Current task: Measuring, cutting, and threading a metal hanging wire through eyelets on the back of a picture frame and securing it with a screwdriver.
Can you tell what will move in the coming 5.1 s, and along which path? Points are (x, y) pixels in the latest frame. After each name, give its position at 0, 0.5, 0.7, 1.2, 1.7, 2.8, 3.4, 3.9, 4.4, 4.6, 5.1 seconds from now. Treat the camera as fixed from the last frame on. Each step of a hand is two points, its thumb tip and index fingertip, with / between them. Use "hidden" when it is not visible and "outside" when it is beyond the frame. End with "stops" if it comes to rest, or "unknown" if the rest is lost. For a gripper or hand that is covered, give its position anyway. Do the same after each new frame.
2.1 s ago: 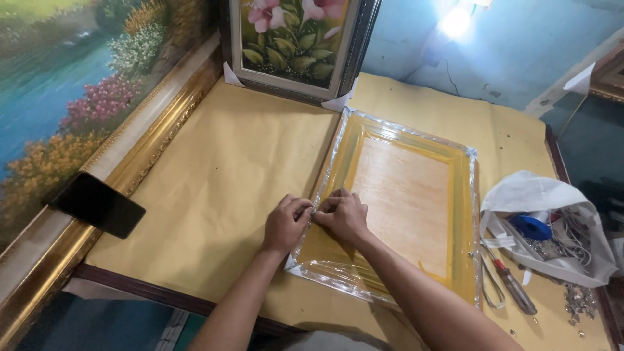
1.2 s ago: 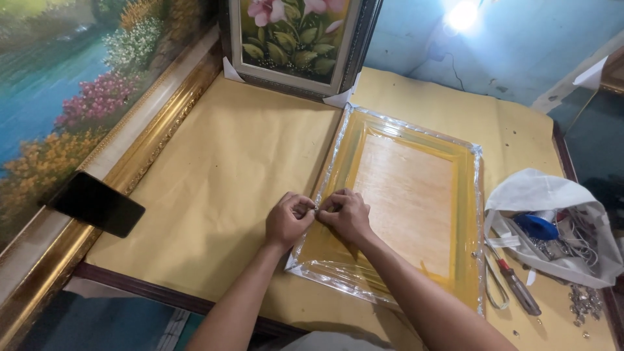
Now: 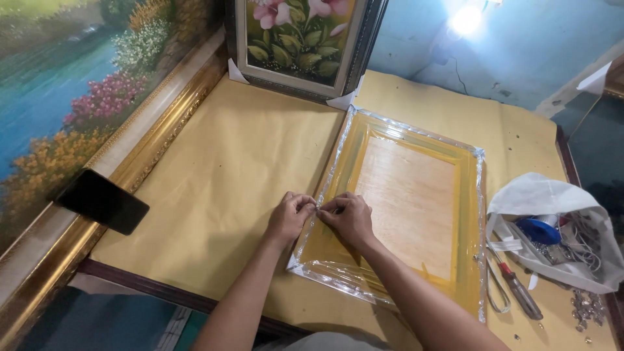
silver-grey hanging wire: (319, 209) (320, 207) (320, 205) (347, 249) (374, 234) (411, 238) (423, 237) (430, 223) (428, 236) (422, 241) (418, 240)
left hand: (315, 206)/(314, 203) (318, 209)/(316, 203) (315, 199)/(314, 198) (347, 222)/(344, 223) (373, 225)/(376, 227) (418, 253)/(415, 244) (431, 254)/(429, 231) (421, 255)/(404, 226) (428, 255)/(400, 219) (407, 259)/(405, 236) (322, 210)/(313, 216)
right hand: (319, 214)/(322, 210) (321, 211)/(323, 209) (323, 213)/(324, 200) (352, 258)/(356, 241) (390, 232)/(394, 229) (421, 254)/(418, 231) (446, 239)/(449, 230) (534, 226)/(531, 220) (573, 232)/(565, 229) (558, 239)/(550, 236) (556, 237)/(549, 234)

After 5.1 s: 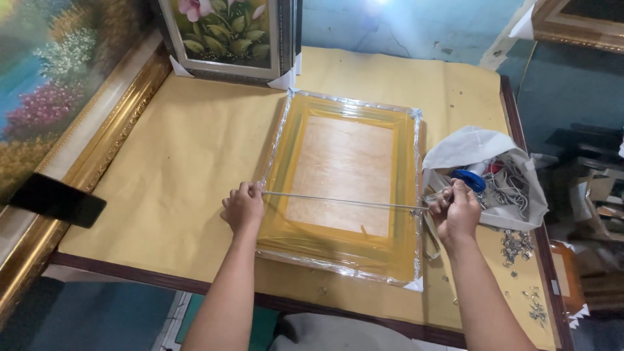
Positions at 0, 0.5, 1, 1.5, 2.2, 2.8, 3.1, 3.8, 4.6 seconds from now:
silver-grey hanging wire: (343, 201) (345, 209) (347, 223) (349, 225) (365, 231) stops
left hand: (257, 184)/(254, 192) (257, 185)/(252, 193) (323, 183)/(318, 176) (410, 213)/(408, 215) (416, 213)/(415, 212) (411, 211)/(412, 207) stops
right hand: (459, 181)/(453, 179) (453, 195)/(448, 195) (434, 225)/(426, 214) (426, 226)/(431, 225) (427, 227)/(428, 226) (413, 220)/(421, 213) stops

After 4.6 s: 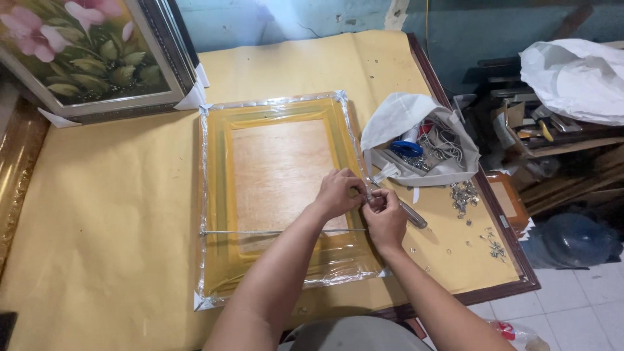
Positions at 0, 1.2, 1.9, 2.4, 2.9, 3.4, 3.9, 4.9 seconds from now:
silver-grey hanging wire: (323, 230) (324, 230) (326, 231) (324, 230) (290, 231) (290, 231) (290, 230) (294, 217)
right hand: (366, 206)/(374, 197) (369, 205)/(374, 194) (369, 205)/(376, 195) (369, 205)/(377, 198) (375, 194)/(373, 188) (372, 198)/(371, 197) (375, 195)/(375, 193) (393, 178)/(390, 178)

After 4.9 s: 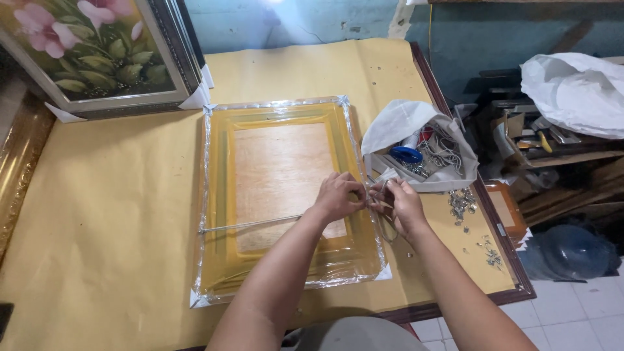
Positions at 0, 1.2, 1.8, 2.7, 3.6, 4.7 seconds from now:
silver-grey hanging wire: (291, 217) (288, 216) (282, 218) (280, 215) (278, 218) (284, 214)
left hand: (366, 206)/(361, 199) (362, 198)/(357, 198) (341, 212)/(340, 209) (338, 208)/(338, 199) (346, 205)/(346, 204) (355, 202)/(353, 199)
right hand: (389, 182)/(387, 182) (373, 181)/(373, 174) (353, 198)/(354, 192) (349, 207)/(345, 203) (346, 213)/(346, 198) (368, 196)/(360, 190)

